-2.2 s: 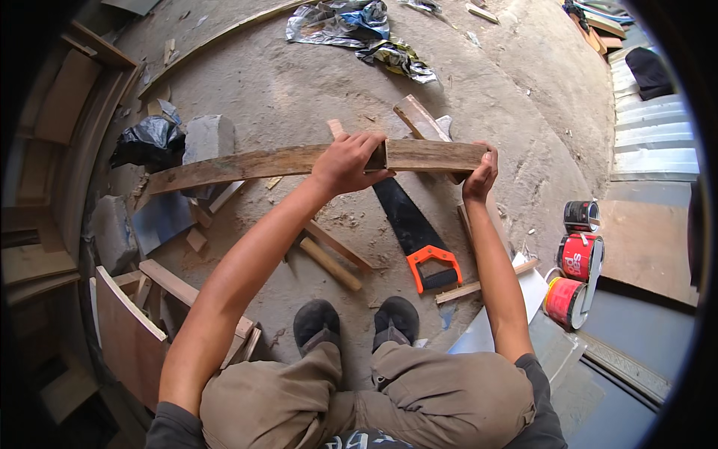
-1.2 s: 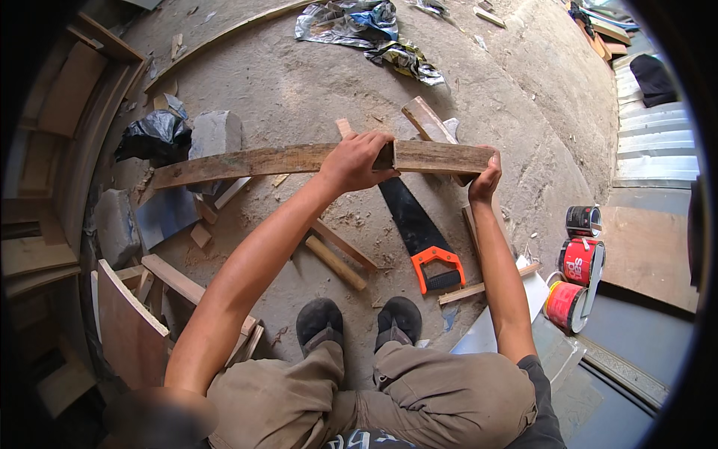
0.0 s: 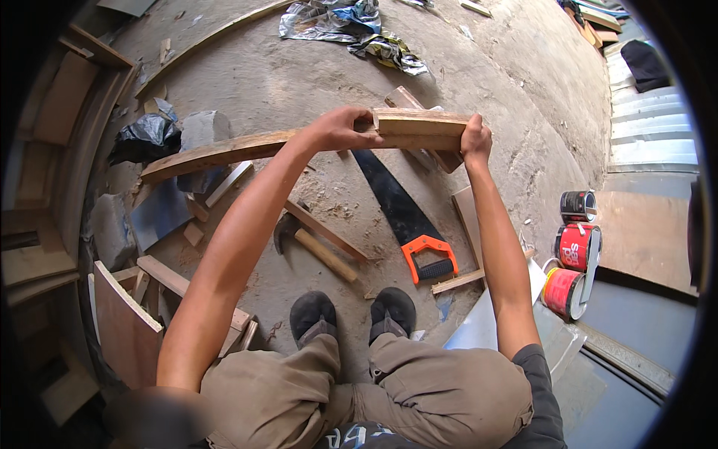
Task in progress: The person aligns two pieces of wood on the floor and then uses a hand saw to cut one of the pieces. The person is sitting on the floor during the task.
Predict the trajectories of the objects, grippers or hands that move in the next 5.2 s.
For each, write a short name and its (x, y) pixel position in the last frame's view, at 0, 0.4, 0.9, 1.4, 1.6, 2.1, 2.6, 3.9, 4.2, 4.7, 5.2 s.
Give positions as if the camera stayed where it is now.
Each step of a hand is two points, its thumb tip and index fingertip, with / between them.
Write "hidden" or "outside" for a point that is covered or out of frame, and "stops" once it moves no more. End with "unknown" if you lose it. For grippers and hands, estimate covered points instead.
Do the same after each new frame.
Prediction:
long wooden plank: (289, 141) (292, 143) (296, 153) (296, 153) (296, 155) (309, 153) (306, 154) (308, 166) stops
short wooden block: (422, 123) (423, 126) (426, 144) (427, 142) (427, 143) (429, 143) (428, 143) (493, 142) (399, 175) (361, 220) (361, 228)
left hand: (381, 144)/(371, 128) (384, 143)/(372, 127) (378, 162)/(373, 127) (379, 161)/(373, 127) (378, 162)/(373, 126) (379, 159)/(374, 127) (377, 159)/(373, 126) (367, 140)/(357, 105) (407, 158)/(403, 130) (389, 215)/(394, 178) (402, 213)/(395, 185)
right hand: (478, 114)/(466, 127) (478, 119)/(466, 130) (479, 141)/(463, 133) (479, 141)/(464, 133) (479, 141)/(464, 133) (516, 153)/(483, 139) (450, 155)/(478, 135) (507, 174)/(476, 163) (402, 214)/(394, 192) (415, 201)/(420, 192) (427, 203)/(437, 188)

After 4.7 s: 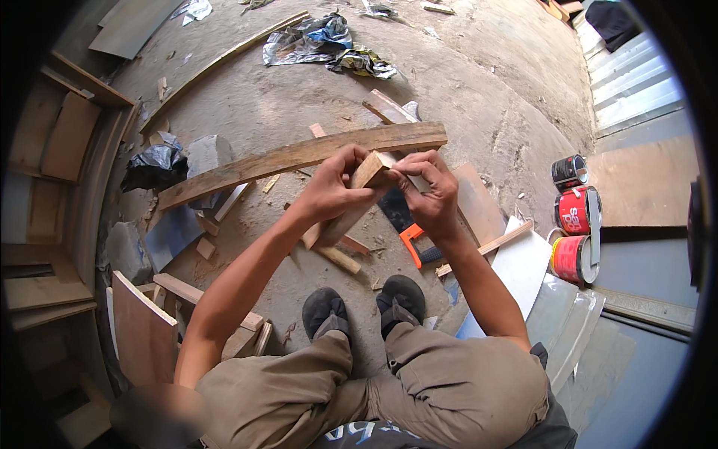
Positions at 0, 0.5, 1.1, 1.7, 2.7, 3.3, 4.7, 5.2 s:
short wooden block: (350, 202) (354, 214) (411, 130) (405, 131) (406, 135) (406, 135) (397, 121) (396, 120)
left hand: (375, 195)/(376, 163) (388, 194)/(379, 172) (367, 148)/(362, 107) (363, 156)/(353, 125) (363, 158)/(355, 129) (364, 157)/(355, 128) (356, 145)/(344, 117) (355, 143)/(345, 116)
right hand: (394, 177)/(397, 168) (409, 180)/(416, 167) (460, 132)/(455, 123) (455, 129)/(452, 124) (449, 132)/(448, 139) (451, 133)/(447, 136) (442, 115)/(441, 122) (439, 113)/(443, 123)

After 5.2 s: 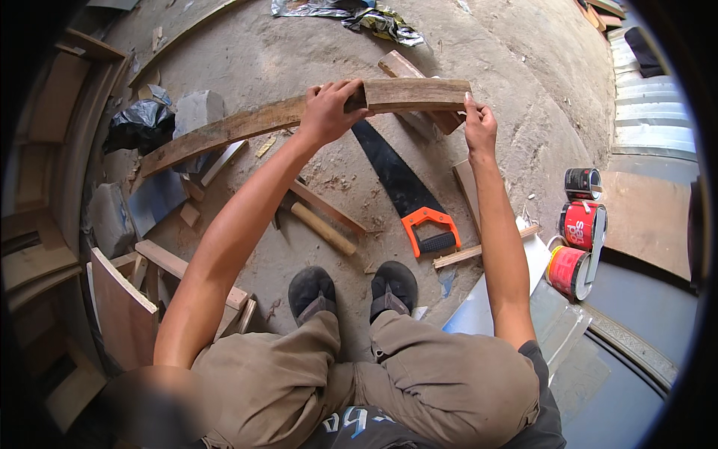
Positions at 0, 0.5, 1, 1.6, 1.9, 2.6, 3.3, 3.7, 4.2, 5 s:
left hand: (367, 113)/(359, 81) (366, 112)/(358, 79) (325, 118)/(316, 83) (309, 133)/(311, 105) (341, 112)/(341, 84) (356, 100)/(352, 82) (354, 104)/(357, 85) (357, 109)/(357, 87) (352, 109)/(357, 87) (388, 89)/(365, 88)
right hand: (466, 95)/(467, 105) (464, 93)/(465, 105) (470, 105)/(490, 104) (334, 185)/(334, 177) (344, 187)/(343, 181) (369, 179)/(365, 165) (359, 171)/(354, 167) (361, 169)/(363, 166) (351, 174)/(349, 166) (355, 184)/(355, 179)

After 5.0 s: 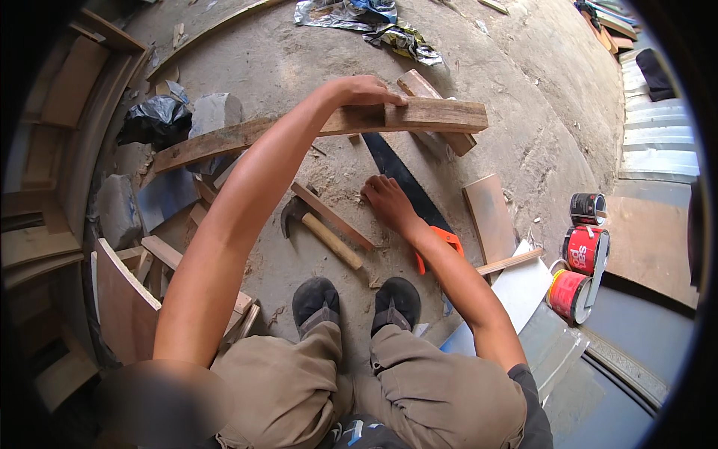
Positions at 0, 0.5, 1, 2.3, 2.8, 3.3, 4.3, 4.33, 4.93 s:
long wooden plank: (323, 121) (308, 93) (356, 86) (354, 114) (319, 113) (324, 114) (334, 114) (334, 112) (341, 113)
short wooden block: (438, 113) (459, 35) outside (239, 117) (234, 116) (234, 118) (233, 117) (233, 117) (241, 117)
left hand: (406, 107)/(383, 104) (402, 41)/(388, 49) unknown
right hand: (367, 198)/(367, 194) (389, 166)/(387, 162) (392, 97)/(359, 121) (399, 122)/(407, 82) (275, 124)/(276, 90) (274, 122)/(272, 93) (274, 122)/(277, 96) (276, 115)/(280, 92) (306, 105)/(308, 106)

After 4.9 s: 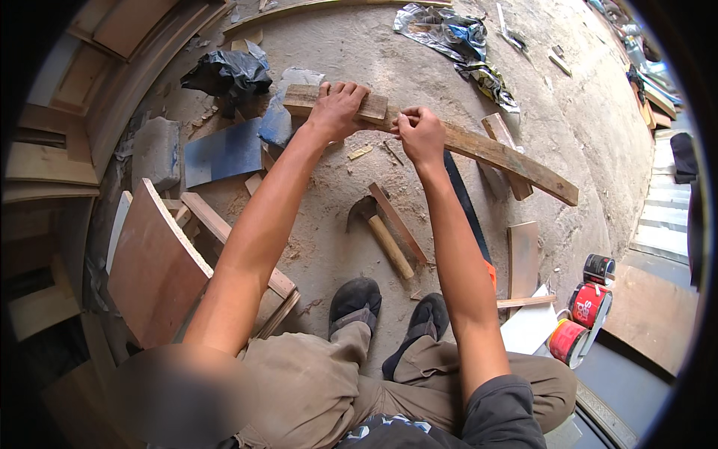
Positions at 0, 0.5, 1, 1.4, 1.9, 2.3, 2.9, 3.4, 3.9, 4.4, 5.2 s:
short wooden block: (335, 102) (336, 103) (333, 103) (336, 102) (335, 103) (337, 103) (335, 101) (317, 94) (351, 108) (338, 102) (338, 100)
small metal nail: (396, 121) (389, 109) (389, 107) (389, 105) (388, 116) hidden hidden hidden hidden hidden hidden
left hand: (372, 128)/(365, 91) (376, 127)/(367, 91) (371, 129)/(365, 91) (374, 127)/(368, 91) (375, 128)/(367, 90) (376, 127)/(367, 90) (371, 126)/(367, 90) (350, 117)/(348, 77) (344, 98)/(330, 71) (286, 91)/(285, 100) (288, 94)/(286, 102)
right hand: (402, 113)/(402, 114) (393, 111)/(398, 111) (388, 161)/(390, 160) (394, 110)/(398, 106) (389, 121)/(389, 115) (392, 127)/(391, 113) (396, 132)/(400, 129) (421, 135)/(425, 138) (401, 119)/(401, 113) (389, 113)/(383, 115) (387, 113)/(382, 115)

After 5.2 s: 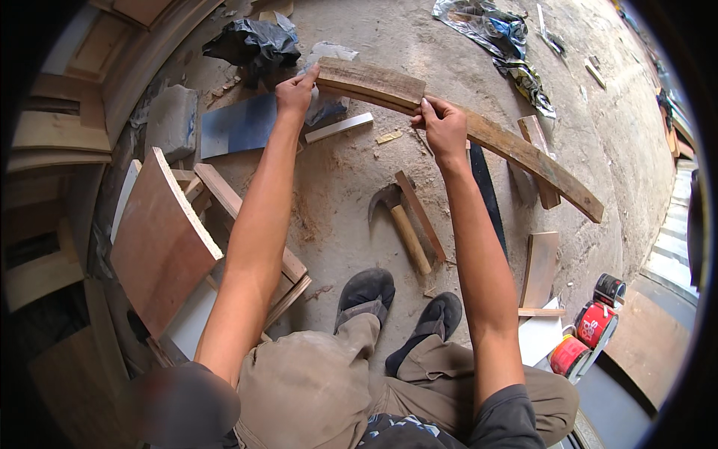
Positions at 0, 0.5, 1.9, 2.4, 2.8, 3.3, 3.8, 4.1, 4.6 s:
left hand: (317, 68)/(314, 76) (316, 65)/(316, 77) (399, 70)/(383, 88) stops
right hand: (422, 99)/(416, 100) (425, 100)/(419, 99) (445, 165)/(446, 160) (412, 159)/(421, 154) (428, 122)/(437, 123) (421, 118)/(427, 115) (424, 114)/(427, 111) (425, 113)/(426, 110) (420, 120)/(422, 121)

